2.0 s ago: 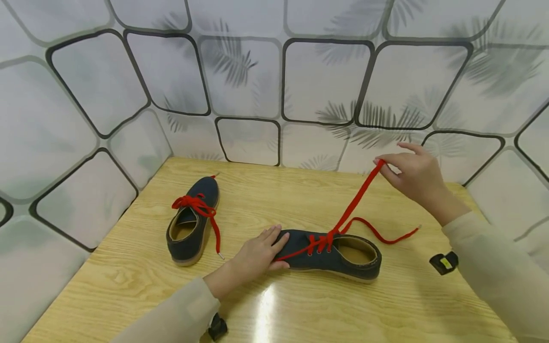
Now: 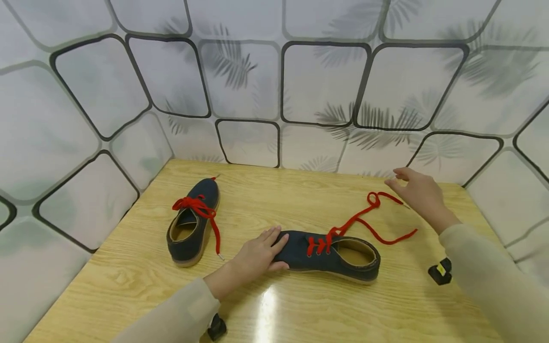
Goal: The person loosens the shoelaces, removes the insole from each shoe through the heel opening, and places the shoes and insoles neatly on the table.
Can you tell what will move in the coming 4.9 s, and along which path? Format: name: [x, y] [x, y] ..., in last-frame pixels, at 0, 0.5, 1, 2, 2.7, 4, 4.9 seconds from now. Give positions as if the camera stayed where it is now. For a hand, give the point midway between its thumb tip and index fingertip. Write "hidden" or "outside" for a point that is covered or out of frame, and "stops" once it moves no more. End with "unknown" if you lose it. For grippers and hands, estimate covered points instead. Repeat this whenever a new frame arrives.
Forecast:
right hand: [387, 176] [355, 203] [330, 232] [332, 243] unknown

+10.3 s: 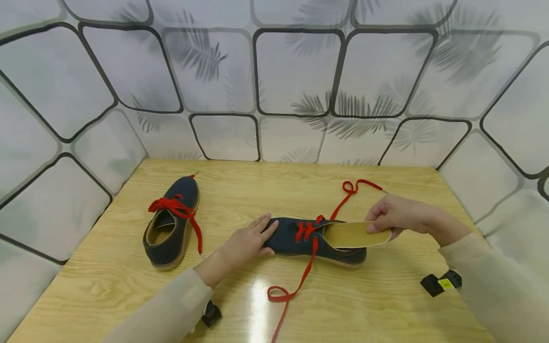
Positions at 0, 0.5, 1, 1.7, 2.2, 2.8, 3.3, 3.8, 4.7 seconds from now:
tan insole: [351, 234] [354, 240] [367, 243] [388, 248] [386, 246] [384, 244] [341, 244] [326, 242] [308, 237]
left hand: [276, 237] [278, 230] [278, 229] [278, 229] [278, 225] [285, 229] [287, 214] [282, 216] [286, 227]
right hand: [367, 231] [374, 240] [398, 244] [428, 251] unknown

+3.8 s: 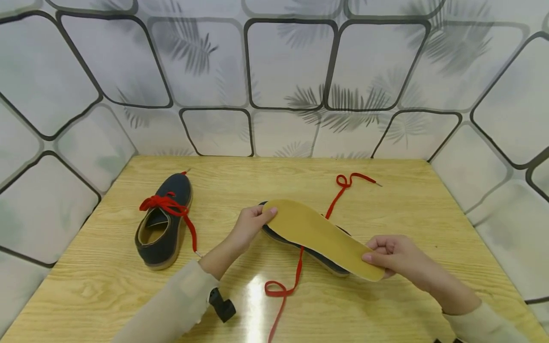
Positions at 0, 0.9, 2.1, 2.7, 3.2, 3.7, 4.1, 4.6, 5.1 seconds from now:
navy shoe with untied red laces: [305, 240] [305, 240] [310, 234] [311, 237] [311, 236] [324, 234] [337, 225] [347, 220] [362, 216]
tan insole: [322, 237] [303, 232] [276, 235] [269, 235] [253, 242] [245, 248] [243, 252] [234, 251] [230, 253]
left hand: [277, 212] [282, 222] [269, 233] [263, 233] [248, 237] [242, 242] [240, 245] [230, 243] [229, 246]
right hand: [363, 256] [340, 252] [341, 255] [343, 259] [345, 260] [358, 260] [371, 253] [379, 248] [393, 243]

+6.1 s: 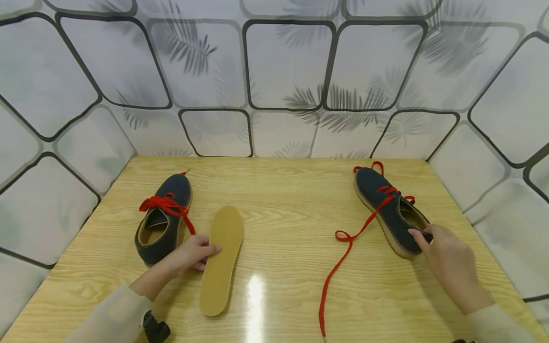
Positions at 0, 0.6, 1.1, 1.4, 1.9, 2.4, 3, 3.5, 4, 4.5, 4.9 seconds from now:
navy shoe with untied red laces: [391, 210] [406, 197] [409, 195] [411, 195] [416, 192] stops
left hand: [220, 251] [213, 253] [213, 253] [212, 253] [212, 253] [209, 254] [209, 251] [199, 244] [181, 228] [147, 218] [138, 220]
right hand: [419, 233] [430, 216] [432, 213] [434, 214] [440, 212] [441, 208] [438, 207] [428, 195] [383, 186] [332, 183] [292, 186]

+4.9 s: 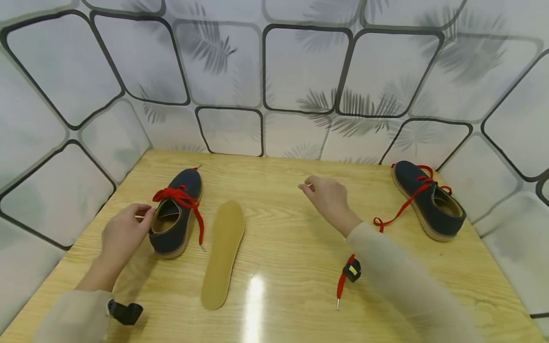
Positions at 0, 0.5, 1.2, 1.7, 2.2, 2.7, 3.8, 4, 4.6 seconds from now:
navy shoe with red laces tied in a bow: [175, 212] [175, 212] [175, 213] [170, 212] [176, 195] [188, 183] [224, 179] [236, 179] [265, 181]
left hand: [153, 210] [161, 211] [158, 213] [154, 211] [167, 196] [178, 184] [217, 177] [229, 177] [258, 180]
right hand: [302, 186] [242, 202] [184, 224] [177, 224] [185, 199] [208, 182] [256, 172] [267, 169] [298, 170]

